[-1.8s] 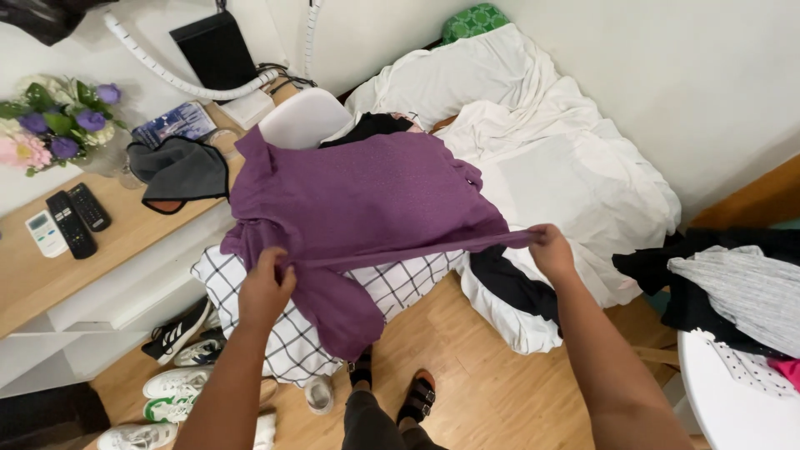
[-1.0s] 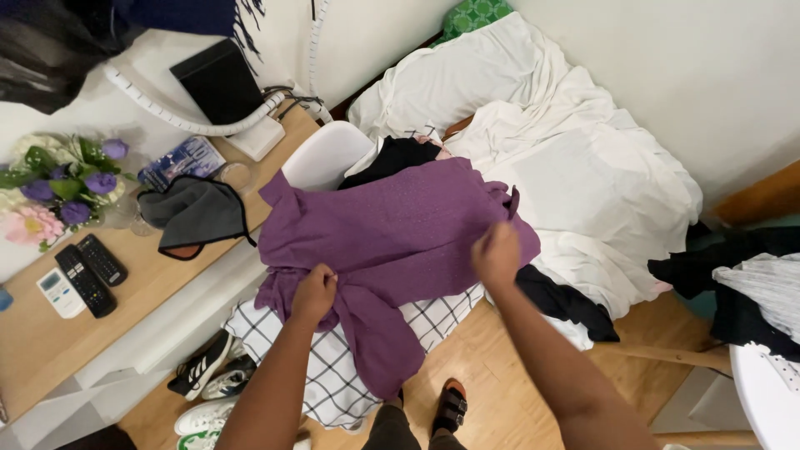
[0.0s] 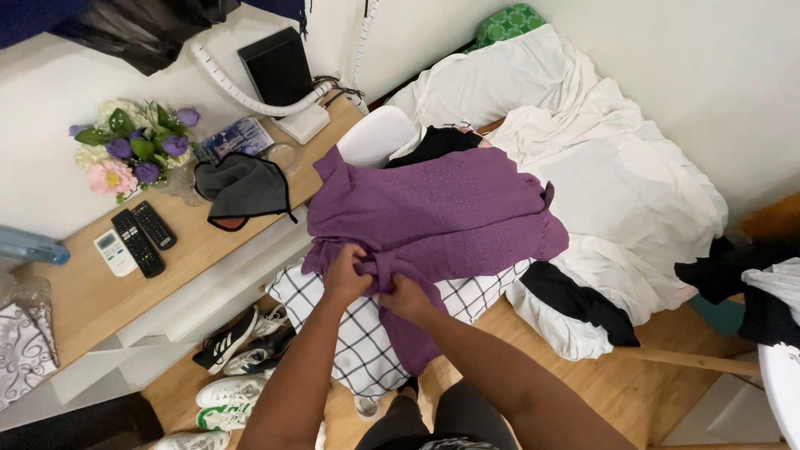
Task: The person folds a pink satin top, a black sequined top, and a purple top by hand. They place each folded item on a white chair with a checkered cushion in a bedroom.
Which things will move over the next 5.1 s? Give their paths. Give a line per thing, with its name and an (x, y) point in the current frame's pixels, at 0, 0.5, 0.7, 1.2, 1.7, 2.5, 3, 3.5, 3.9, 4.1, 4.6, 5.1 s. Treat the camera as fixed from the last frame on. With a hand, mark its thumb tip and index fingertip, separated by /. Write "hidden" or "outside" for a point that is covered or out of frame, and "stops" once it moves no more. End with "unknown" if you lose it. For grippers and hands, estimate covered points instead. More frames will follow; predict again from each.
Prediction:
purple top: (428, 221) (427, 225) (430, 218) (433, 214) (448, 211) (444, 211) (444, 217) (457, 216) (458, 213) (454, 209) (443, 214) (457, 218)
left hand: (367, 277)/(361, 254) (351, 272)/(352, 257) (342, 261)/(339, 246) (336, 268)/(332, 258) (328, 258)/(330, 246) (426, 256)/(427, 230) (420, 276)/(422, 251) (426, 269)/(420, 257) (420, 186)/(418, 174) (428, 167)/(429, 150) (452, 170)/(445, 153) (438, 182)/(433, 168)
right hand: (380, 297)/(388, 287) (431, 207)/(431, 205) (458, 253)/(459, 230) (499, 217)/(505, 201) (583, 207)/(577, 203) (545, 187)/(528, 171) (569, 220)/(574, 199) (554, 221)/(563, 222) (549, 157)/(547, 152) (549, 152)/(541, 141) (510, 158)/(499, 148) (550, 151)/(545, 150)

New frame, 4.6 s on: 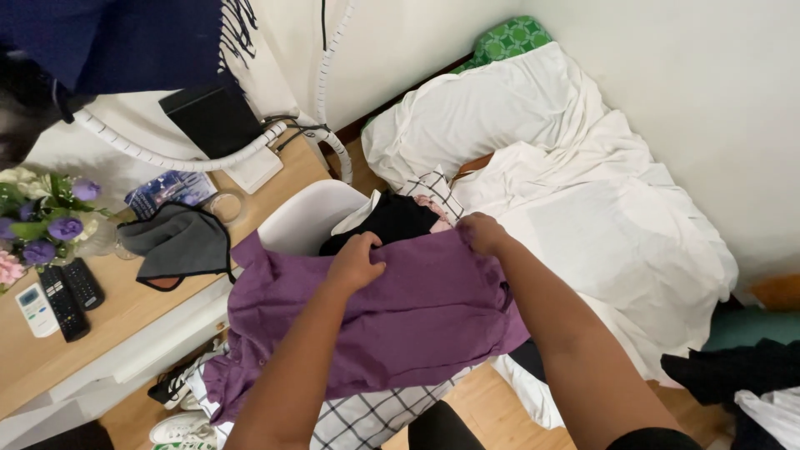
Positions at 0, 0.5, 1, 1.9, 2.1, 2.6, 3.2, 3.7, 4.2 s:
purple top: (375, 312) (385, 327) (393, 343) (395, 332) (373, 341) (361, 341) (368, 337) (371, 342) (361, 356)
left hand: (384, 265)/(377, 243) (364, 283)/(359, 264) (285, 289)/(283, 286) (288, 347)/(286, 351) (290, 356)/(296, 352) (276, 345)/(278, 336) (267, 316)/(267, 311) (256, 333)/(251, 309) (264, 365)/(263, 317)
right hand: (468, 238)/(457, 223) (511, 246)/(506, 242) (562, 298)/(571, 286) (577, 311)/(580, 305) (510, 332)/(527, 304) (304, 350)/(300, 341) (306, 362)/(301, 357) (312, 367)/(304, 359) (264, 344)/(281, 343)

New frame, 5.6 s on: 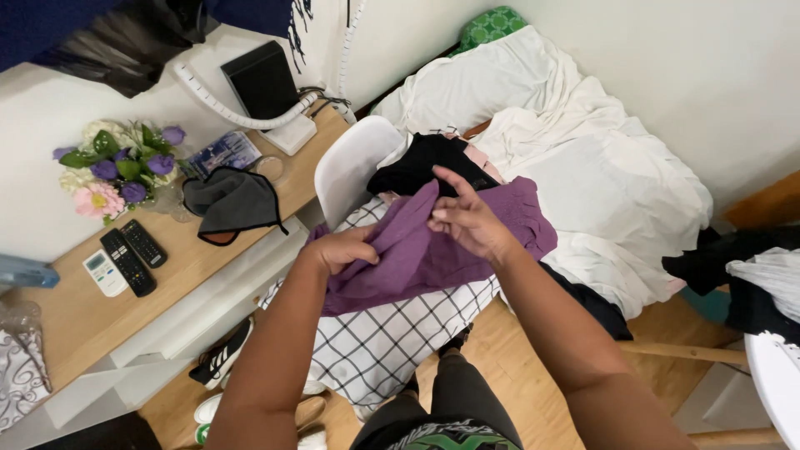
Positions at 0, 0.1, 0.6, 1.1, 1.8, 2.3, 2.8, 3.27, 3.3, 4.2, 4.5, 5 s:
purple top: (425, 254) (428, 253) (432, 257) (425, 248) (432, 245) (434, 249) (440, 246) (450, 241) (452, 241) (427, 252) (430, 252) (456, 235)
left hand: (376, 259)/(401, 234) (373, 261)/(399, 235) (398, 265)/(425, 247) (350, 271)/(359, 269) (364, 263)/(353, 252) (341, 251)/(341, 248) (330, 254)/(323, 246) (445, 239)/(448, 229) (455, 239)/(458, 231) (542, 230)/(541, 193) (536, 232)/(531, 196) (531, 220)/(525, 198)
right hand: (438, 211)/(433, 172) (449, 225)/(441, 212) (419, 248)/(410, 234) (500, 234)/(522, 230) (530, 198)/(531, 196) (524, 215)/(524, 186) (544, 208)/(548, 213) (559, 185)/(563, 186) (556, 188)/(564, 187) (538, 202)/(522, 218) (552, 205)/(546, 205) (587, 190)/(570, 171)

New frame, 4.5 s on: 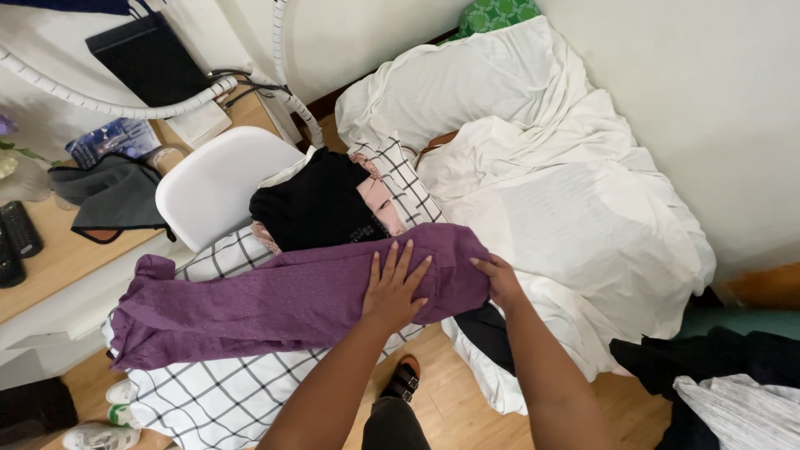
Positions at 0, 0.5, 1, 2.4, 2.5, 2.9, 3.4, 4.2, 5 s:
purple top: (302, 299) (309, 301) (289, 312) (240, 327) (235, 333) (242, 321) (225, 319) (307, 236) (371, 253)
left hand: (426, 300)/(428, 256) (416, 289)/(418, 258) (252, 267)/(309, 270) (174, 298)/(177, 281) (166, 295)/(165, 280) (179, 294)/(174, 259) (272, 316)/(274, 319) (268, 237)/(314, 236) (335, 240)/(280, 212)
right hand: (474, 259)/(471, 255) (473, 274)/(469, 241) (284, 314)/(274, 278) (355, 291)/(367, 292) (338, 297)/(366, 292) (353, 301)/(362, 292) (299, 295)/(312, 281) (409, 354)/(386, 346) (429, 320)/(421, 308)

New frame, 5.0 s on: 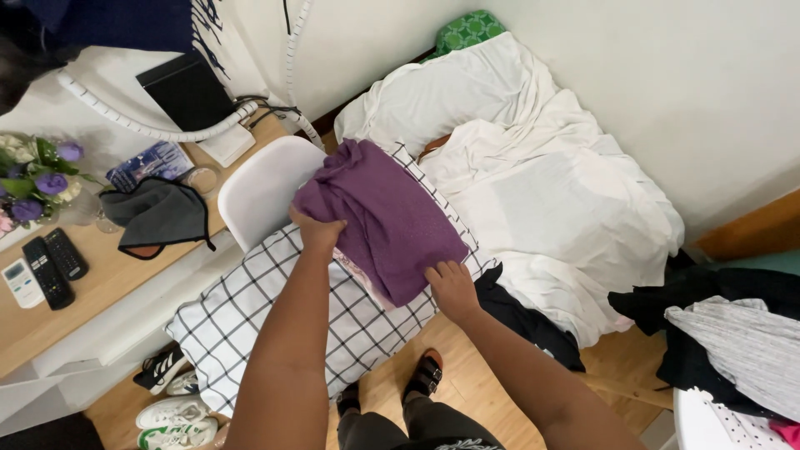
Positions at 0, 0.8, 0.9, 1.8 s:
purple top: (381, 222) (371, 217) (374, 214) (404, 224)
left hand: (345, 221)/(293, 201) (384, 229)/(384, 197) (401, 247)/(401, 207) (423, 259)/(430, 213)
right hand: (436, 281)/(428, 272) (432, 263)/(437, 269) (424, 258)/(425, 261) (466, 270)/(505, 263)

